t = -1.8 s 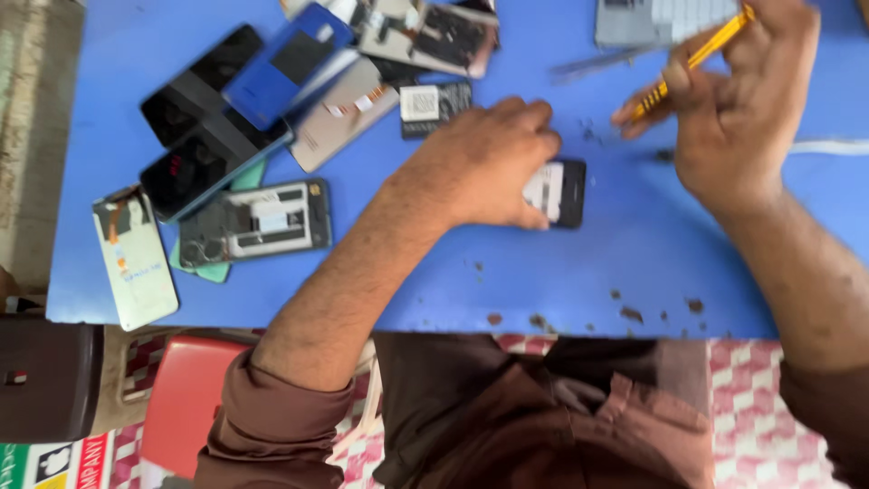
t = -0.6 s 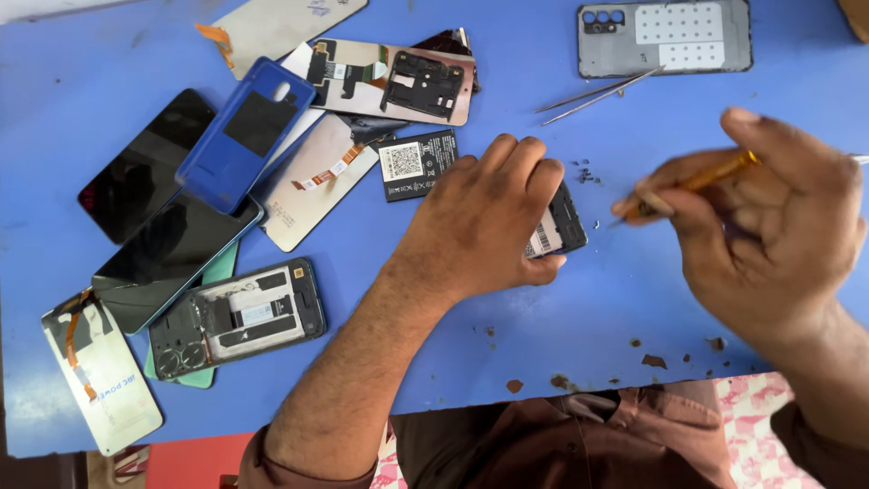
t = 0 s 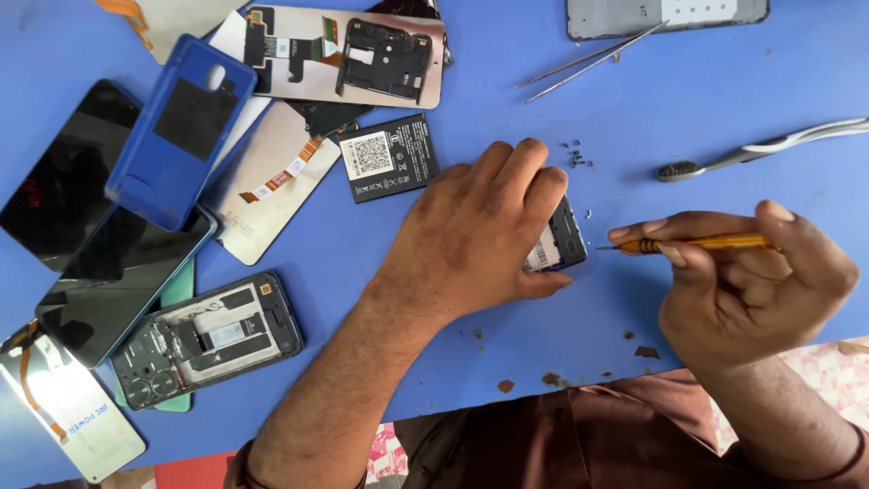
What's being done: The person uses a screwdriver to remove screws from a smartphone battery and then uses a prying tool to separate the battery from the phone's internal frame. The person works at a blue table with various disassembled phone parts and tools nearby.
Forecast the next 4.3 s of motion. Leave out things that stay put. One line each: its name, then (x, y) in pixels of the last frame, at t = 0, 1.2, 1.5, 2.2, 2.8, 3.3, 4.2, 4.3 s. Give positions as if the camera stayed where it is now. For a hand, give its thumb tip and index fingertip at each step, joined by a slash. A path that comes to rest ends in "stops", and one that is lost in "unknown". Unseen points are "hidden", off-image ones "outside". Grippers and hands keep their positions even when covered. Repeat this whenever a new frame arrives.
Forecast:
orange precision screwdriver: (699, 243) (667, 258) (666, 261) (645, 272) stops
left hand: (558, 291)/(541, 186) (553, 293)/(528, 188) (554, 291)/(529, 187) (557, 290)/(527, 186) (556, 284)/(527, 183) (556, 279)/(527, 182) (550, 278)/(528, 182) (549, 276)/(528, 182)
right hand: (690, 236)/(774, 206) (675, 248)/(725, 209) (659, 249)/(725, 218) (612, 268)/(684, 236) (626, 260)/(682, 241) (636, 261)/(693, 253) (630, 260)/(684, 249) (633, 262)/(685, 253)

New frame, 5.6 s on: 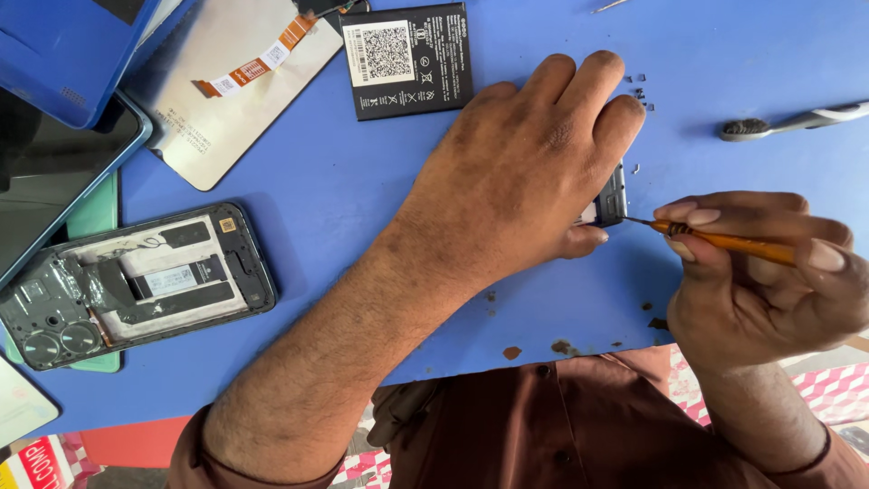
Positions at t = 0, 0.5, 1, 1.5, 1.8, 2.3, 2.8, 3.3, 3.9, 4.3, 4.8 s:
orange precision screwdriver: (729, 242) (733, 235) (727, 241) (728, 231) (728, 228) (724, 239) (728, 230) (740, 222) (736, 231) (731, 237) (725, 240)
left hand: (594, 227)/(609, 103) (597, 228)/(607, 104) (597, 232)/(609, 107) (598, 233)/(613, 103) (597, 233)/(611, 104) (593, 229)/(606, 105) (595, 230)/(610, 98) (589, 232)/(603, 105) (590, 231)/(606, 99) (585, 235)/(604, 106) (574, 237)/(621, 113)
right hand: (698, 222)/(825, 219) (705, 217)/(819, 219) (672, 238)/(831, 226) (705, 216)/(810, 212) (665, 222)/(809, 203) (691, 219)/(802, 211) (671, 217)/(818, 207) (695, 204)/(818, 203) (701, 212)/(741, 194) (696, 211)/(746, 203) (690, 208)/(737, 222)

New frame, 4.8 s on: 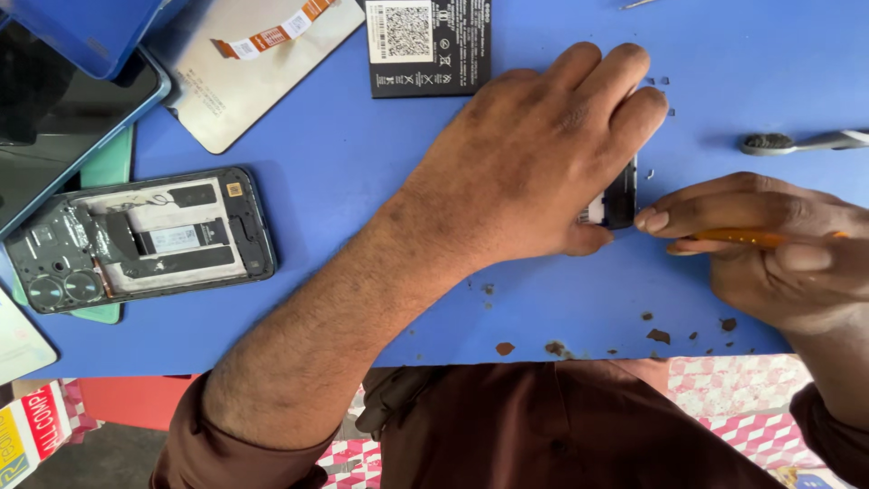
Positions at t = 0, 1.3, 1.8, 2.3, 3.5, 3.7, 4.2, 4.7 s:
orange precision screwdriver: (740, 236) (740, 235) (747, 240) (747, 219) hidden hidden hidden hidden
small black opened smartphone with white label: (607, 200) (614, 198) (617, 199) (628, 173) (573, 114) (576, 116) (569, 113) (565, 110)
left hand: (585, 230)/(640, 102) (610, 223)/(621, 96) (611, 222)/(631, 93) (611, 225)/(650, 102) (590, 158)/(605, 54) (587, 157)/(609, 53) (588, 157)/(604, 50) (581, 155)/(599, 47)
right hand: (705, 205)/(753, 214) (703, 212)/(739, 202) (712, 213)/(709, 203) (705, 212)/(746, 216) (749, 188)/(813, 199) (765, 196)/(851, 215) (772, 193)/(834, 207) (776, 184)/(849, 205)

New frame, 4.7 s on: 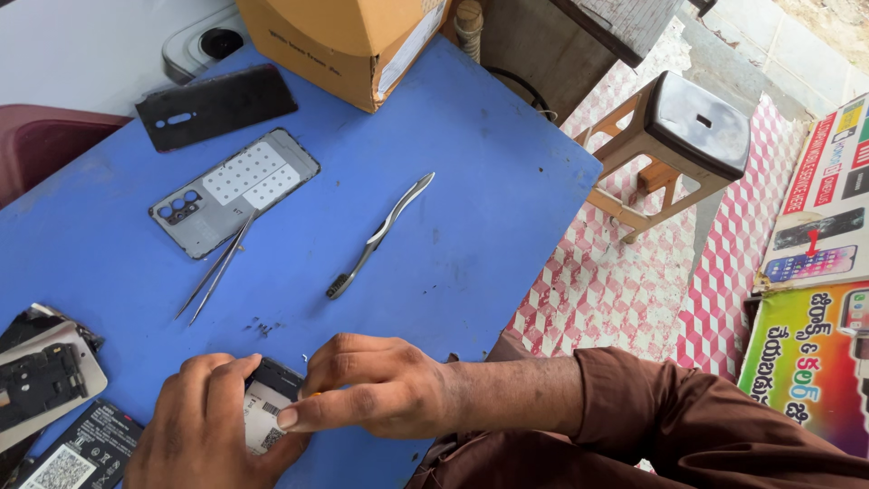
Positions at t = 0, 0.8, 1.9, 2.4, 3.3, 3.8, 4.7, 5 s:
right hand: (322, 388)/(291, 419) (325, 388)/(286, 417) (306, 408)/(281, 432) (311, 407)/(284, 416) (309, 404)/(288, 426) (330, 384)/(292, 420) (326, 408)/(302, 426) (328, 390)/(293, 422)

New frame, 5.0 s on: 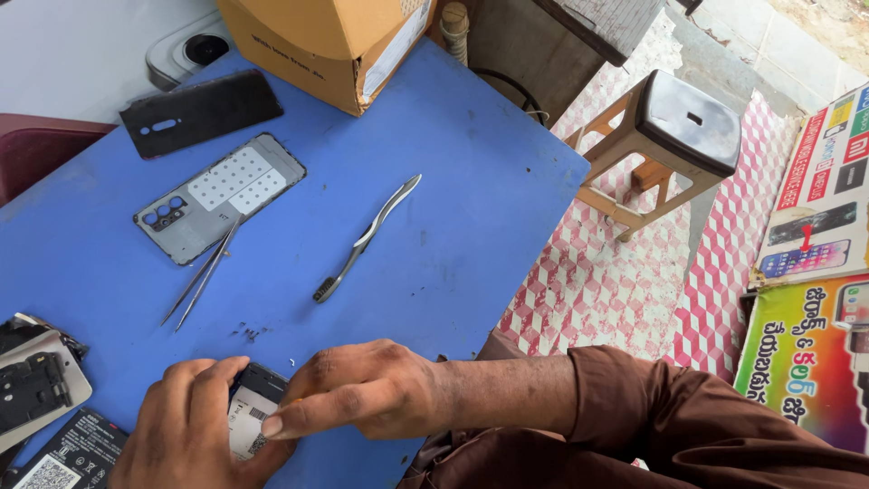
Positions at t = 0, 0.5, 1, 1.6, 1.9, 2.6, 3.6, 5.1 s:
orange precision screwdriver: (305, 401) (296, 402) (287, 402) (289, 406) (290, 408) hidden (297, 400) (328, 369)
small black opened smartphone with white label: (246, 416) (245, 415) (246, 414) (244, 414) (248, 411) (255, 407) (253, 417) (292, 399)
left hand: (290, 419)/(233, 367) (291, 422)/(231, 367) (292, 421)/(234, 365) (285, 420)/(232, 366) (286, 420)/(234, 358) (295, 416)/(233, 354) (293, 425)/(236, 355) (326, 414)/(246, 371)
right hand: (316, 392)/(279, 424) (304, 403)/(275, 435) (291, 413)/(267, 429) (298, 414)/(265, 428) (319, 397)/(266, 442) (316, 389)/(273, 415) (307, 407)/(279, 424) (326, 374)/(308, 344)

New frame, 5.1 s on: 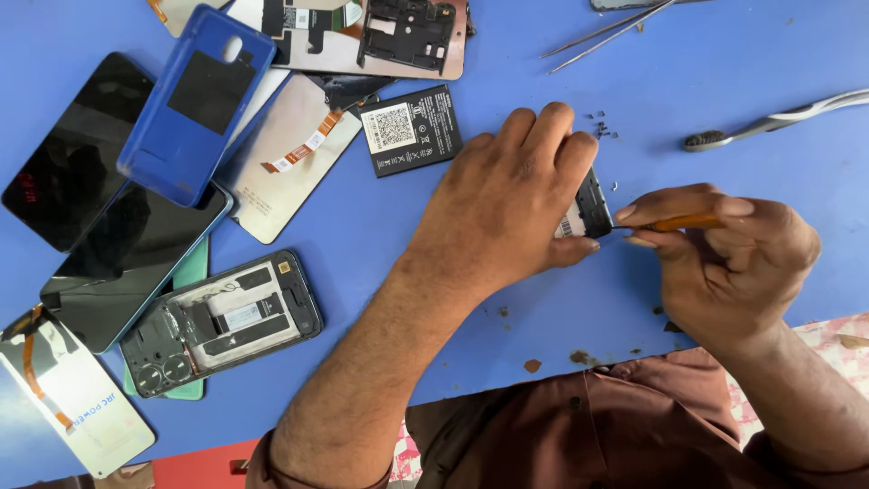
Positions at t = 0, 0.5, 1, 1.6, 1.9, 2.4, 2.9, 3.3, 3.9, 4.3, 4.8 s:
orange precision screwdriver: (679, 223) (676, 216) (688, 220) (694, 275) (692, 253) (718, 242) (705, 258) (698, 246) (704, 263) (703, 248) (825, 96)
small black opened smartphone with white label: (576, 215) (576, 215) (578, 223) (590, 249) (587, 252) (592, 264) (593, 257) (586, 256) (585, 259) (588, 254) (606, 236)
left hand: (585, 250)/(568, 156) (584, 256)/(571, 160) (585, 264)/(579, 163) (596, 287)/(615, 197) (599, 290)/(617, 214) (592, 311)/(628, 226) (591, 299)/(624, 219) (590, 292)/(620, 215) (589, 315)/(615, 199) (605, 297)/(622, 189) (626, 277)/(638, 155)
right hand: (642, 221)/(720, 185) (654, 220)/(717, 180) (645, 236)/(736, 187) (656, 284)/(745, 257) (654, 265)/(728, 226) (668, 269)/(754, 207) (661, 270)/(746, 233) (657, 259)/(756, 217) (663, 264)/(764, 220) (669, 259)/(755, 217) (778, 129)/outside

